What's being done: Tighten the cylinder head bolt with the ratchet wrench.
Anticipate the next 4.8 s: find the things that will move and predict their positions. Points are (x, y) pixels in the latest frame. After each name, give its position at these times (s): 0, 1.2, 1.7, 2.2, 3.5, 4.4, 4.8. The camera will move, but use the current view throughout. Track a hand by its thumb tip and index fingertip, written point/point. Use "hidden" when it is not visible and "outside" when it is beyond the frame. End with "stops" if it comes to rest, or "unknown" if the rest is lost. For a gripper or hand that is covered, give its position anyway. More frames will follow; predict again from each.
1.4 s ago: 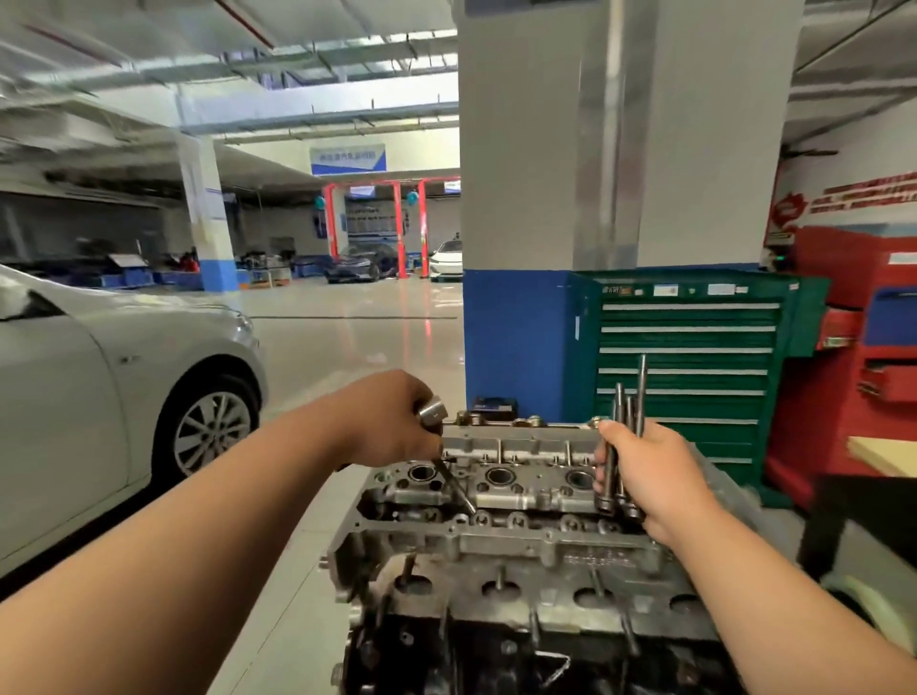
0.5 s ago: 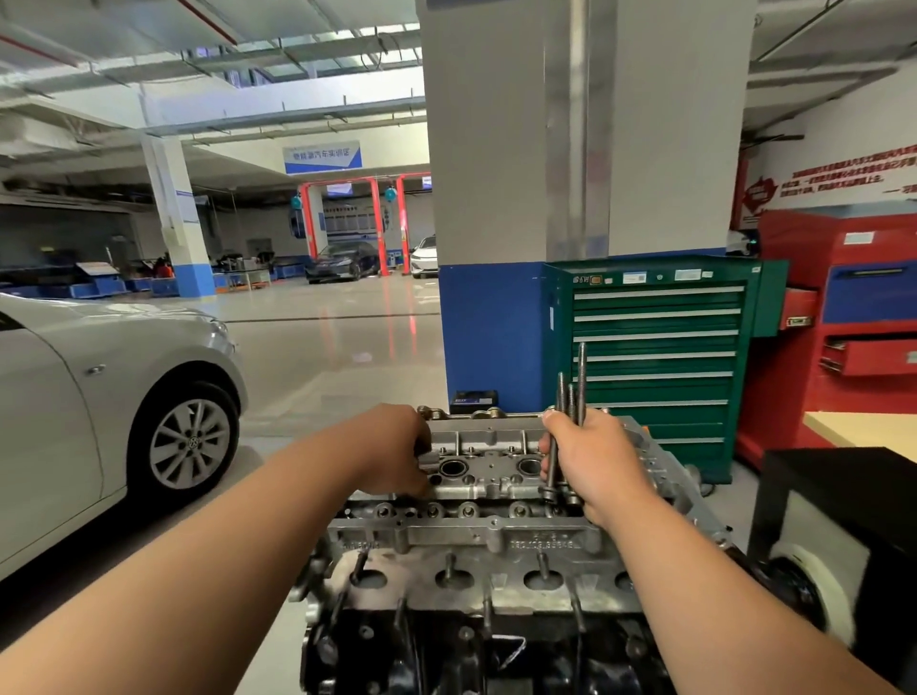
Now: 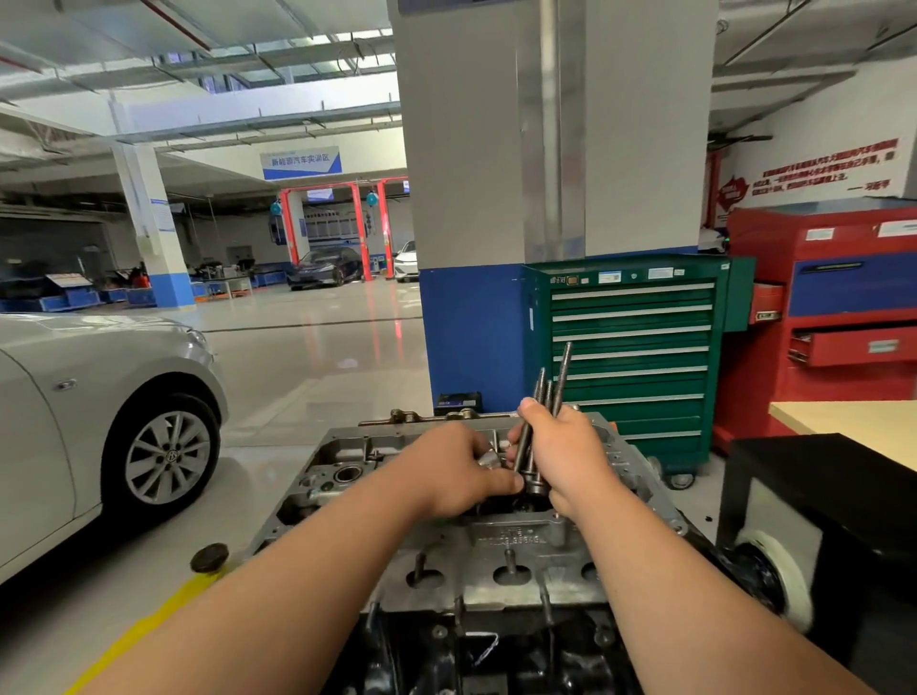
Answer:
chrome socket with long bit: (489, 460) (445, 409) (456, 451) (496, 458) (469, 358) (539, 426) (530, 434)
bunch of long head bolts: (540, 423) (548, 423) (544, 421) (559, 423) (568, 433) (576, 430) (577, 429)
long steel head bolt: hidden (460, 471) (462, 495) hidden hidden hidden hidden
long steel head bolt: hidden hidden hidden hidden (514, 399) (541, 481) (539, 481)
left hand: (521, 477)/(475, 484) (460, 420)/(460, 430) (466, 460)/(457, 461) (529, 469)/(504, 472) (491, 366)/(500, 371) (555, 439)/(537, 455) (552, 445)/(530, 460)
right hand: (524, 400)/(519, 414) (532, 402)/(527, 415) (531, 403)/(526, 413) (550, 395)/(532, 409) (563, 413)/(557, 416) (578, 409)/(570, 415) (579, 409)/(576, 415)

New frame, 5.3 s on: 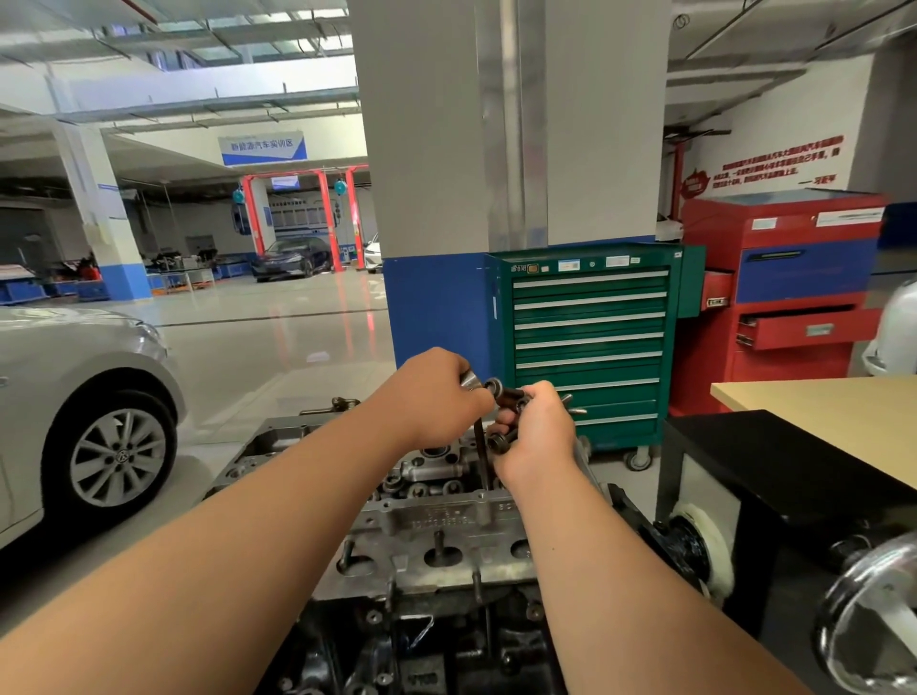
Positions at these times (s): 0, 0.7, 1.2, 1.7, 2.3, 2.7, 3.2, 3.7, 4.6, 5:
chrome socket with long bit: (470, 381) (462, 389) (458, 374) (465, 379) (463, 379) (468, 393) (472, 354) (464, 377) (423, 301) (460, 338)
bunch of long head bolts: (516, 411) (513, 411) (513, 409) (513, 409) (512, 409) (512, 410) (527, 406) (528, 410) (510, 348) (547, 384)
long steel head bolt: (480, 447) (464, 453) (474, 445) (475, 448) (475, 448) (481, 456) (475, 427) (472, 442) hidden hidden
long steel head bolt: hidden hidden hidden hidden hidden hidden hidden hidden (477, 307) (466, 387)
left hand: (481, 387)/(463, 403) (472, 397)/(447, 411) (470, 382)/(452, 396) (479, 388)/(460, 397) (477, 389)/(455, 403) (480, 405)/(456, 419) (480, 367)/(460, 376) (477, 396)/(474, 401) (456, 293)/(460, 285) (477, 343)/(477, 350)
right hand: (515, 390)/(508, 393) (515, 393)/(508, 397) (516, 392)/(511, 395) (515, 392)/(506, 395) (513, 392)/(510, 395) (512, 390)/(504, 394) (521, 382)/(515, 388) (519, 384)/(519, 398) (489, 329)/(485, 339) (530, 368)/(524, 372)

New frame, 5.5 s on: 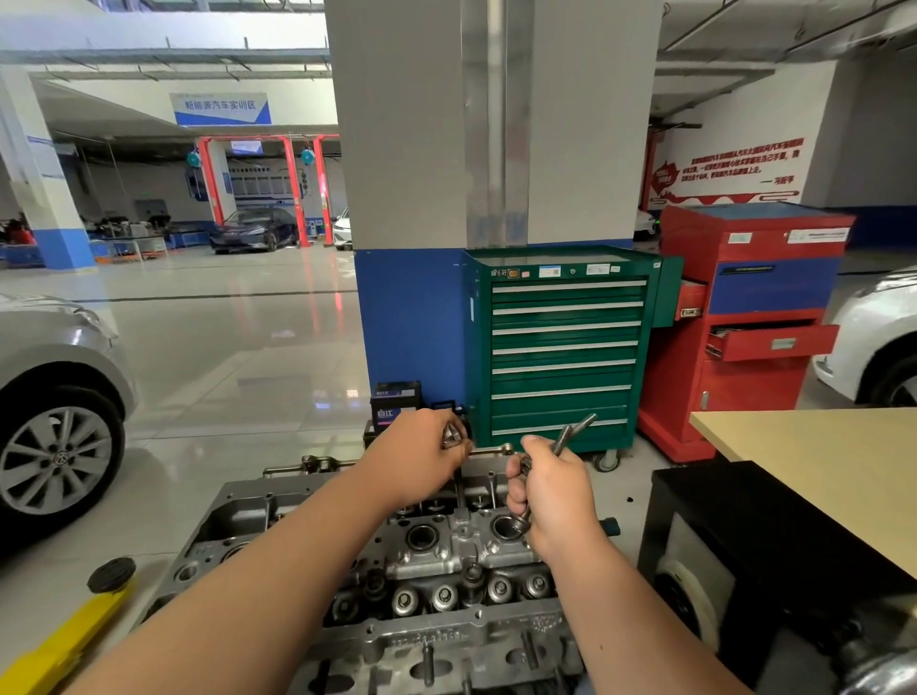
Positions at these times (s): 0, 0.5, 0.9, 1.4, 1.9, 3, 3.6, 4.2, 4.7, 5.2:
chrome socket with long bit: (451, 434) (464, 438) (454, 447) (457, 480) (434, 454) (283, 418) (289, 460) (336, 480) (265, 475) (198, 471)
bunch of long head bolts: (543, 470) (545, 473) (544, 469) (543, 465) (527, 461) (456, 474) (459, 477) (455, 463) hidden hidden
long steel head bolt: hidden hidden hidden hidden hidden hidden hidden hidden (292, 432) (218, 501)
left hand: (468, 439)/(467, 440) (469, 441)/(464, 438) (463, 450)/(460, 446) (479, 492)/(466, 486) (478, 453)/(465, 467) (293, 420)/(298, 424) (304, 453)/(298, 452) (382, 476)/(373, 485) (278, 407)/(283, 412) (226, 484)/(226, 493)
right hand: (524, 441)/(518, 447) (525, 443)/(518, 445) (524, 443)/(517, 446) (522, 445)/(516, 450) (505, 429)/(495, 437) (428, 440)/(416, 470) (432, 439)/(420, 467) (451, 413)/(416, 446) (419, 432)/(399, 467) (420, 434)/(403, 467)

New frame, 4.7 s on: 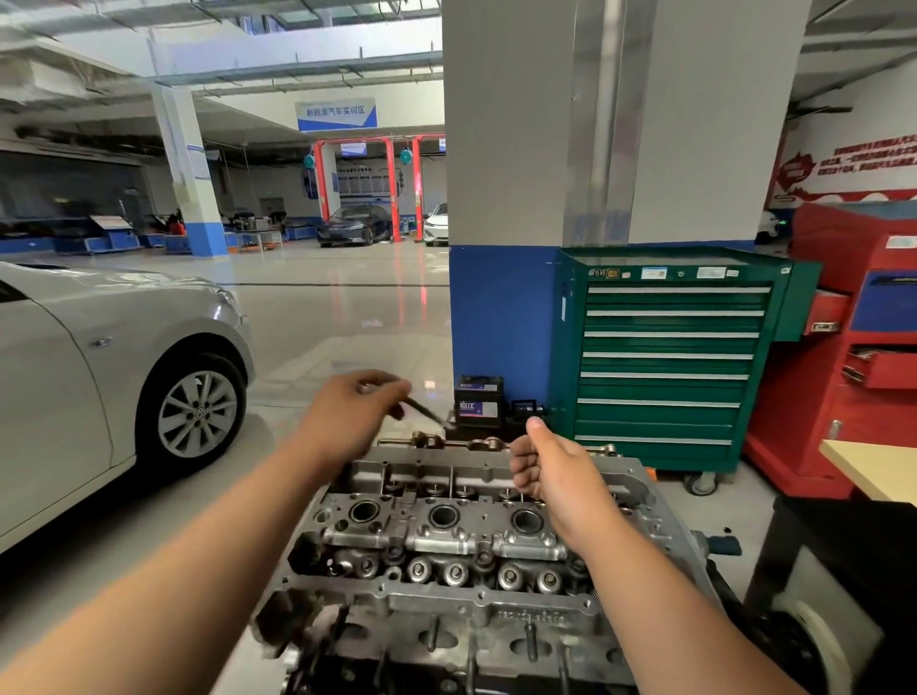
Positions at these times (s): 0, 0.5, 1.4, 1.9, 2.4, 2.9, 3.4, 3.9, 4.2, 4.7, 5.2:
chrome socket with long bit: (390, 441) (334, 430) (340, 423) (341, 419) (338, 417) (340, 418) (345, 414) (337, 427) (341, 434) (331, 436) (334, 428)
long steel head bolt: (415, 406) (348, 459) (352, 456) (353, 454) (354, 457) (358, 459) (358, 457) (348, 458) (355, 459) (342, 449) (342, 442)
left hand: (406, 381)/(409, 387) (355, 445)/(355, 453) (355, 435)/(357, 443) (354, 431)/(357, 440) (352, 428)/(355, 438) (356, 431)/(360, 439) (358, 428)/(354, 437) (349, 441)/(348, 454) (359, 450)/(358, 449) (348, 441)/(349, 434) (346, 432)/(347, 424)
right hand: (527, 420)/(505, 451) (527, 422)/(509, 452) (527, 425)/(509, 454) (525, 426)/(509, 454) (527, 426)/(510, 454) (527, 426)/(508, 453) (526, 426)/(508, 453) (526, 426)/(510, 454) (531, 429)/(515, 456) (469, 464)/(470, 480) (464, 468)/(473, 497)

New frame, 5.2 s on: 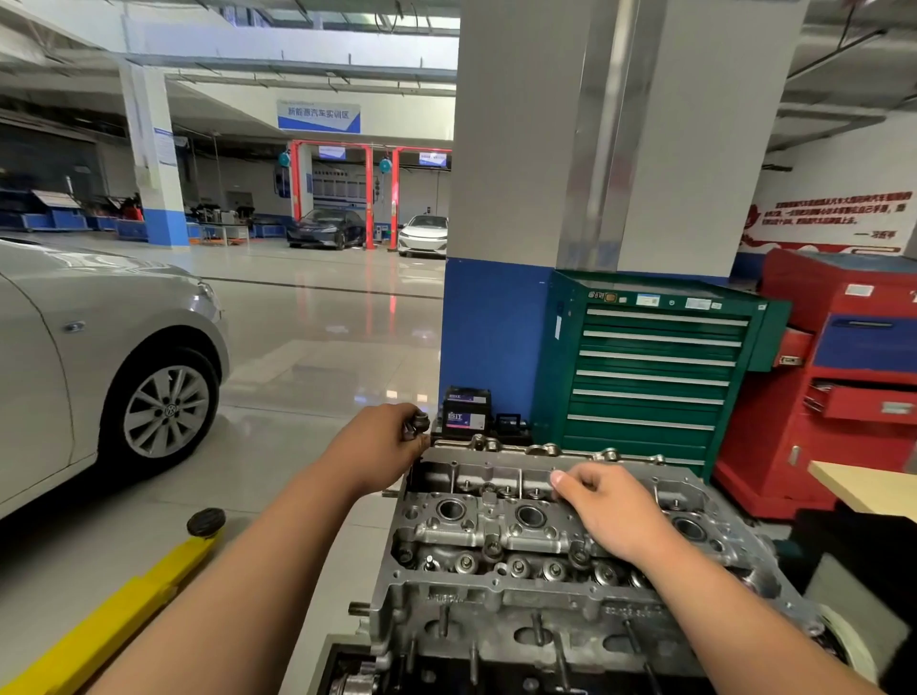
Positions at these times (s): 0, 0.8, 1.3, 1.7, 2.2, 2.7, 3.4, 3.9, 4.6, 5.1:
chrome socket with long bit: (411, 427) (409, 426) (410, 447) (408, 445) (580, 480) (596, 467) stops
long steel head bolt: (420, 441) (418, 445) (419, 464) hidden hidden hidden hidden hidden hidden hidden
left hand: (426, 431)/(422, 423) (424, 430)/(420, 425) (429, 461)/(423, 442) (432, 454)/(424, 460) (581, 422)/(598, 442) (599, 479)/(600, 481) (622, 494)/(593, 494) (604, 484)/(599, 509) (621, 499)/(600, 502) (610, 481)/(594, 491)
right hand: (549, 470)/(555, 499) (551, 467)/(557, 499) (552, 468)/(555, 497) (552, 468)/(554, 495) (580, 471)/(572, 454) (572, 512)/(575, 501) (580, 524)/(566, 514) (571, 519)/(560, 511) (571, 522)/(561, 515) (573, 522)/(556, 507)

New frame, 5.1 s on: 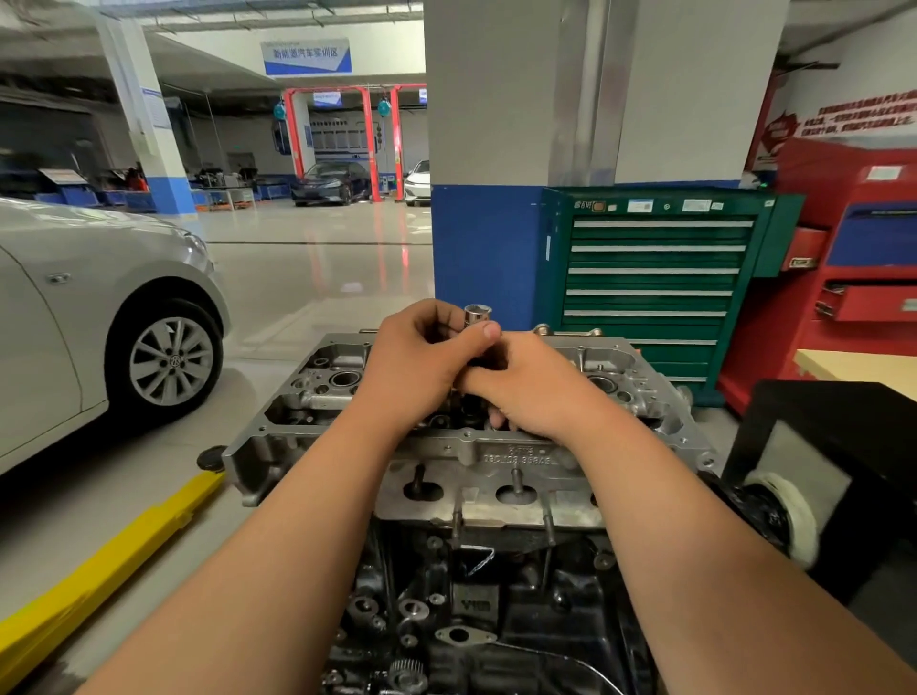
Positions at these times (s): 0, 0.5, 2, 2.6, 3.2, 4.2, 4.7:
chrome socket with long bit: (477, 318) (476, 325) (475, 327) (472, 326) (473, 337) stops
left hand: (491, 323)/(474, 335) (489, 319)/(478, 338) (490, 327)/(498, 338) (492, 330)/(479, 344) (475, 318)/(493, 317) (486, 333)/(473, 350) (475, 322)/(494, 340)
right hand: (457, 373)/(444, 362) (450, 374)/(446, 367) (455, 374)/(446, 365) (455, 373)/(445, 360) (456, 373)/(479, 378) (461, 376)/(452, 374) (457, 372)/(459, 380)

